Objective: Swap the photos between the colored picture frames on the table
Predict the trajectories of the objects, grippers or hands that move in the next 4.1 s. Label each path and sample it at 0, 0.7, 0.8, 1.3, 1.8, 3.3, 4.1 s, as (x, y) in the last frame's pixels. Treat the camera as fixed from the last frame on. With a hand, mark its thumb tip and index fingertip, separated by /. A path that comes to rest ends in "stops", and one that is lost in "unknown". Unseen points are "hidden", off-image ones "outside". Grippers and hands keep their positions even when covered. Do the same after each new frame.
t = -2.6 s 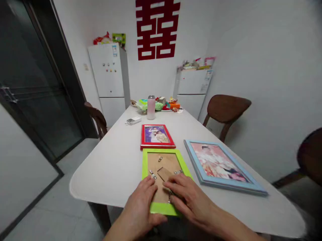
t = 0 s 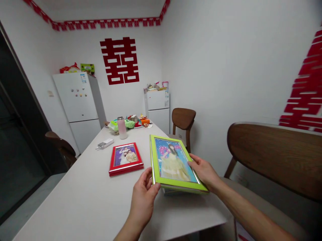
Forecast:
lime green picture frame: (174, 161) (174, 168) (177, 169) stops
larger red picture frame: (126, 157) (126, 157) (126, 157) (124, 166) (127, 187) (135, 214) (133, 211)
purple wedding photo with cream back: (125, 155) (125, 155) (125, 155) (125, 164) (132, 188) hidden hidden
left hand: (162, 181)/(155, 167) (148, 180)/(144, 173) (136, 177)/(132, 173) (116, 182)/(117, 179) (118, 203)/(115, 191) (118, 240)/(113, 209) unknown
right hand: (187, 162)/(183, 154) (167, 159)/(164, 154) (146, 166)/(144, 160) (124, 185)/(124, 179) (125, 186)/(127, 168) (144, 197)/(141, 199) (113, 202)/(115, 208)

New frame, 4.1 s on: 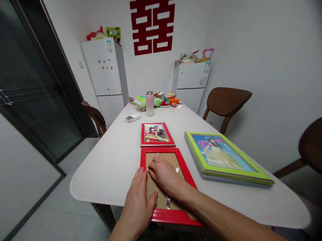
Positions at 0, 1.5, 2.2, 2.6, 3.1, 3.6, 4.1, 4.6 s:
larger brown backing board: (168, 181) (166, 183) (166, 176) (127, 172) (117, 179) (108, 180) stops
purple wedding photo with cream back: hidden hidden hidden (170, 180) (170, 180) (172, 177) (151, 165) (135, 175)
right hand: (150, 168)/(150, 173) (164, 165)/(161, 158) (180, 184)/(172, 164) (189, 179)/(186, 171) (194, 180)/(187, 163) (190, 172)/(192, 156) (184, 172)/(186, 154) (187, 176)/(182, 168)

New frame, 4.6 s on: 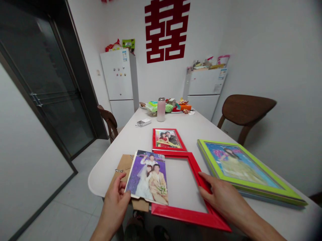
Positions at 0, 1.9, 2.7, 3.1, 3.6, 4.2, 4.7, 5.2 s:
larger brown backing board: (124, 174) (124, 174) (124, 174) (129, 178) (156, 181) (183, 178) stops
purple wedding photo with cream back: (148, 177) (191, 176) (184, 181) (182, 182) (182, 182) hidden hidden hidden
left hand: (132, 187)/(128, 174) (167, 183)/(158, 165) (163, 209)/(160, 179) (115, 201)/(119, 180) (151, 207)/(148, 184) (178, 205)/(177, 190) (184, 224)/(173, 195) (185, 224)/(172, 195)
right hand: (202, 184)/(196, 175) (200, 164)/(191, 153) (190, 167)/(191, 166) (140, 197)/(141, 181) (177, 204)/(164, 180) (201, 204)/(190, 187) (191, 179)/(186, 176) (191, 170)/(188, 173)

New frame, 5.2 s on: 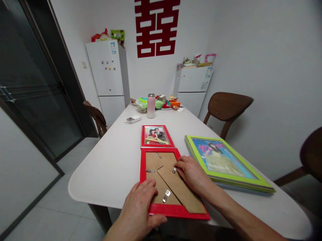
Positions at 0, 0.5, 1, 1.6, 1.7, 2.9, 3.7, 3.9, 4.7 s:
larger red picture frame: (167, 179) (166, 179) (165, 178) (166, 179) (165, 179) (167, 181) (170, 158) (193, 153) (222, 153)
purple wedding photo with cream back: hidden hidden hidden hidden hidden hidden hidden (193, 152) (221, 152)
left hand: (169, 223)/(158, 194) (167, 222)/(158, 193) (167, 222)/(158, 195) (166, 224)/(159, 195) (166, 224)/(159, 195) (166, 225)/(158, 201) (182, 191)/(170, 180) (181, 163)/(157, 143) (210, 168)/(201, 154)
right hand: (177, 166)/(174, 170) (179, 171)/(177, 175) (172, 207)/(162, 206) (150, 173)/(149, 176) (150, 169)/(151, 174) (159, 150)/(161, 154) (176, 172)/(167, 162) (213, 154)/(212, 145) (240, 150)/(233, 145)

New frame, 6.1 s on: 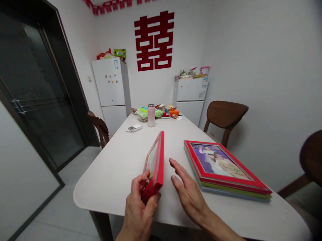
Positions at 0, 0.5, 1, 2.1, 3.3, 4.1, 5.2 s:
smaller red picture frame: (154, 165) (151, 168) (154, 170) (156, 171) (155, 171) (157, 172) (160, 170)
smaller brown backing board: hidden (150, 168) (153, 169) (155, 170) (154, 170) (154, 166) (119, 173)
red-dress couple photo with white back: (151, 164) hidden hidden hidden hidden hidden (160, 170)
left hand: (154, 191)/(148, 175) (140, 187)/(132, 170) (141, 191)/(137, 174) (147, 196)/(147, 187) (147, 196)/(148, 188) (146, 189)/(145, 173) (110, 172)/(110, 164)
right hand: (173, 177)/(169, 159) (158, 198)/(154, 177) (161, 198)/(156, 178) (145, 168)/(143, 167) (169, 168)/(164, 168) (163, 171)/(161, 164) (175, 166)/(175, 154)

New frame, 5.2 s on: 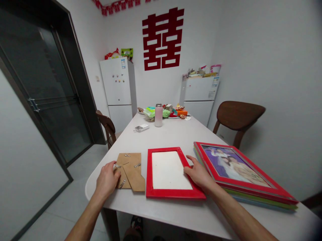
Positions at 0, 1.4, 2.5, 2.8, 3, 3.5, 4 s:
red-dress couple photo with white back: (170, 171) (147, 169) (160, 160) (172, 168) (173, 168) (171, 169) (167, 171)
left hand: (120, 170)/(120, 162) (134, 175)/(132, 165) (150, 164)/(150, 156) (153, 171)/(149, 160) (159, 179)/(157, 166) (163, 186)/(161, 172) (141, 188)/(139, 170)
right hand: (186, 168)/(186, 156) (184, 169)/(183, 163) (172, 161)/(168, 152) (183, 162)/(176, 156) (183, 161)/(175, 156) (177, 159)/(175, 159) (167, 162)/(168, 156)

